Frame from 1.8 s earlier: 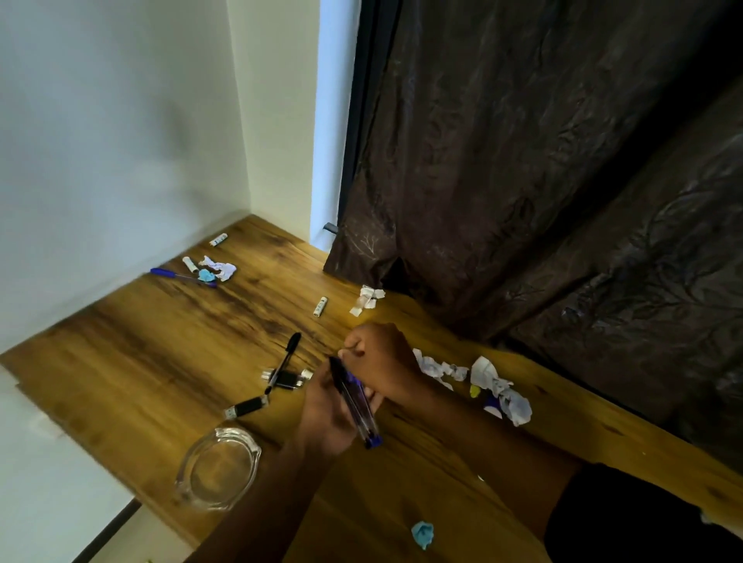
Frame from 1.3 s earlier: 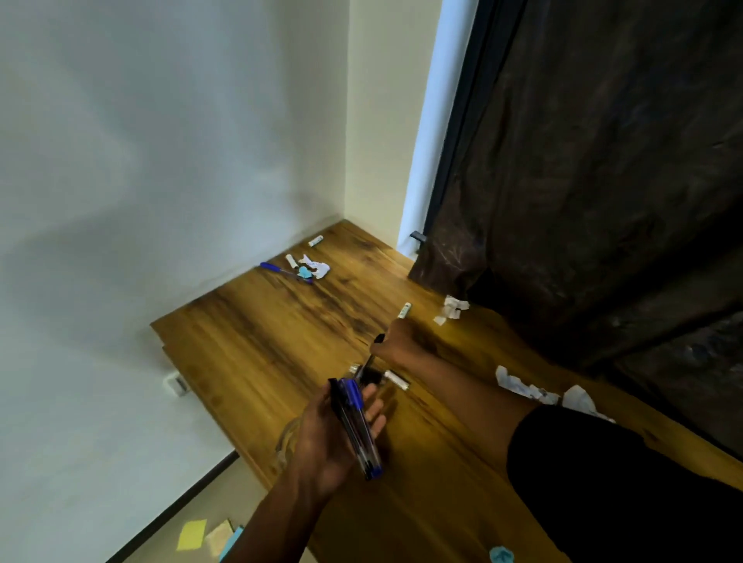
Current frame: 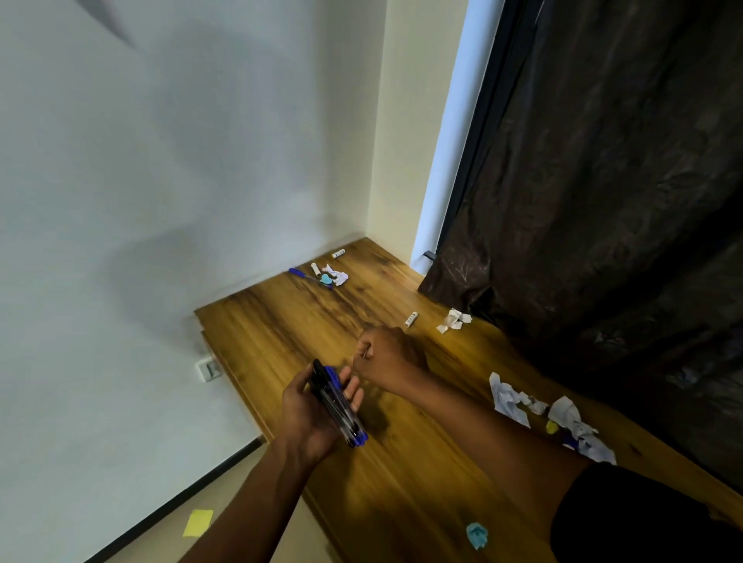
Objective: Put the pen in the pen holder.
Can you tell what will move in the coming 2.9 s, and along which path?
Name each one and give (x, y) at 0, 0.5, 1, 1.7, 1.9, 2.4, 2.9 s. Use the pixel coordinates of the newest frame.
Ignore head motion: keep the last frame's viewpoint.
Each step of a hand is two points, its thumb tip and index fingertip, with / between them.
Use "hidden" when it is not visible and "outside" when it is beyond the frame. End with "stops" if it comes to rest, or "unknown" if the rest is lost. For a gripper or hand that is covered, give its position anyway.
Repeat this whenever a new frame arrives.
bunch of pens: (339, 404) (292, 339) (273, 327) (302, 321) (331, 317) (457, 374) (541, 461)
black pen: (334, 400) (287, 333) (270, 320) (299, 314) hidden hidden hidden
blue-capped pen: (309, 277) (309, 277) (306, 274) (313, 275) (340, 305) (460, 366) (545, 454)
left hand: (320, 363)/(344, 366) (278, 305)/(299, 311) (259, 296)/(277, 303) (288, 288)/(312, 299) (325, 281)/(346, 292) (473, 345)/(479, 348) (574, 439)/(567, 446)
right hand: (353, 356)/(358, 358) (327, 291)/(328, 290) (313, 270)/(315, 271) (312, 278)/(318, 282) (337, 299)/(347, 306) (481, 370)/(466, 372) (565, 455)/(539, 454)

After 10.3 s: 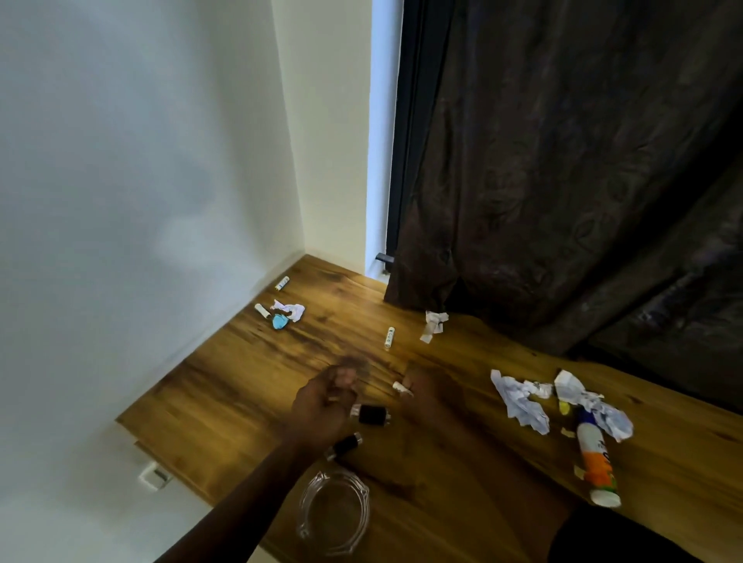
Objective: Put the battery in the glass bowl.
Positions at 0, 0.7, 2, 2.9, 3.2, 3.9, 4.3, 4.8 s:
white battery: (403, 389) (316, 381) (233, 377) (208, 371) (213, 363) (203, 384) (205, 392) (215, 486)
white battery: (389, 337) (388, 341) (249, 377) (223, 370) (225, 363) (218, 386) (221, 389) (228, 469)
white battery: (261, 310) (261, 310) (261, 310) (209, 334) (223, 356) (214, 377) (218, 382) (226, 464)
white battery: (282, 282) (282, 282) (282, 282) (282, 282) (282, 282) (284, 289) (248, 305) (224, 426)
left hand: (352, 389)/(356, 376) (311, 353)/(332, 359) (222, 353)/(243, 346) (191, 347)/(214, 341) (199, 343)/(219, 335) (185, 359)/(211, 357) (185, 367)/(214, 360) (205, 414)/(239, 401)
right hand: (400, 392)/(404, 393) (377, 343)/(378, 340) (264, 319)/(260, 315) (208, 339)/(210, 329) (222, 324)/(224, 322) (288, 285)/(278, 287) (251, 309)/(251, 303) (222, 431)/(219, 421)

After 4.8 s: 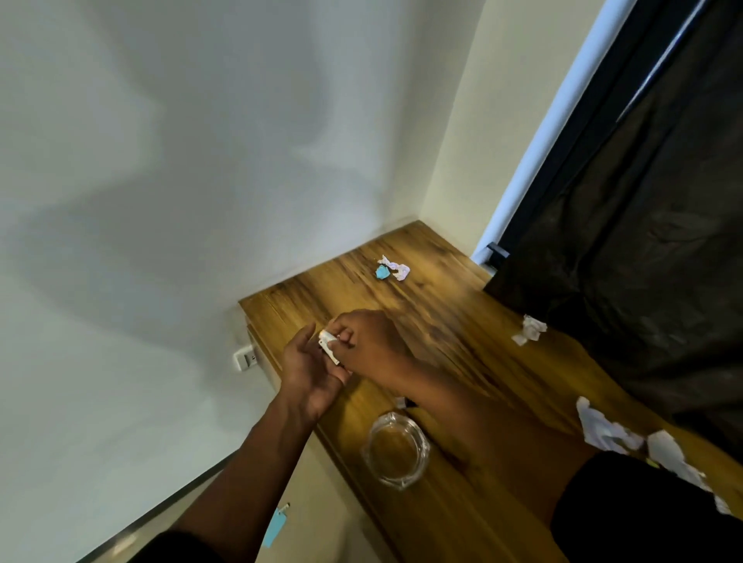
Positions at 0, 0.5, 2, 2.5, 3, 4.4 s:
white battery: (308, 384) (300, 507) hidden outside outside hidden
white battery: (313, 378) (304, 495) hidden outside outside hidden
white battery: (318, 373) (312, 494) hidden outside outside hidden
white battery: (329, 340) (318, 492) hidden outside outside hidden
white battery: (284, 507) hidden (273, 516) (270, 518) (188, 552) hidden
left hand: (319, 324)/(348, 325) (292, 467)/(318, 444) unknown
right hand: (329, 343)/(328, 334) (330, 475)/(316, 473) (279, 519)/(276, 509) (273, 517)/(275, 511) (194, 554)/(195, 550) (395, 471)/(389, 442)

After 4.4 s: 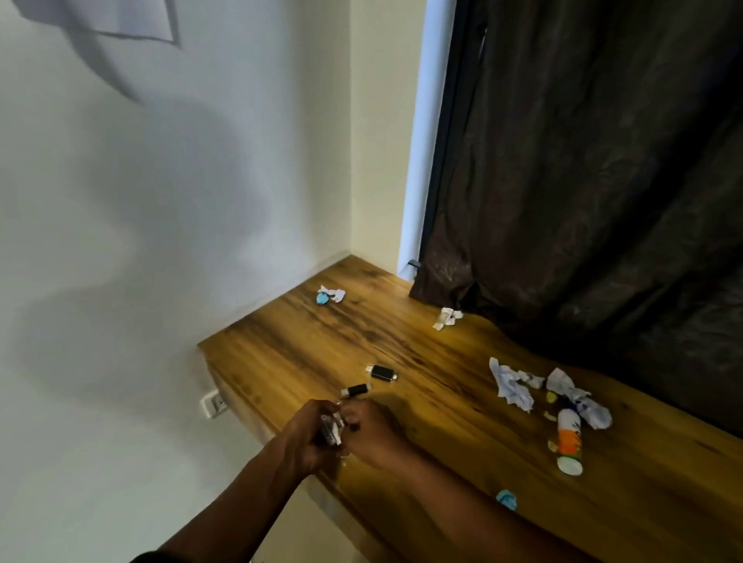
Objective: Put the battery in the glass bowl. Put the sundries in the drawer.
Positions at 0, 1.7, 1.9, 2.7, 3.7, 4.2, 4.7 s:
glass bowl: (334, 439) (330, 418) (333, 420) (343, 426) (349, 425) stops
wooden drawer: hidden (307, 479) (307, 479) (307, 479) (307, 479) (291, 461) (269, 482)
left hand: (340, 419)/(355, 420) (344, 449)/(331, 401) (342, 444)/(328, 400) (355, 428)/(326, 416) (290, 469)/(301, 499) (296, 459)/(323, 479) (277, 486)/(308, 507)

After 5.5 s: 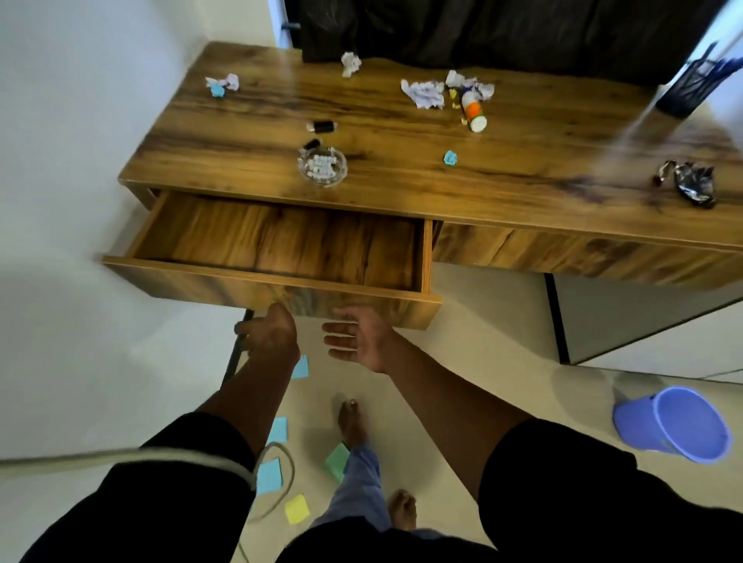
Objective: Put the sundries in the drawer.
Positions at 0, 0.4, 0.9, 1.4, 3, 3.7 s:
wooden drawer: (267, 291) (265, 291) (268, 291) (265, 326) (242, 429) (275, 299)
left hand: (279, 307)/(253, 324) (321, 273)/(317, 271) (331, 280)/(324, 293) (328, 316)/(317, 317) (313, 382)/(304, 392) (312, 195)/(291, 164)
right hand: (336, 313)/(328, 319) (339, 278)/(340, 278) (349, 287)/(358, 292) (345, 323)/(356, 323) (327, 392)/(345, 402) (316, 187)/(334, 152)

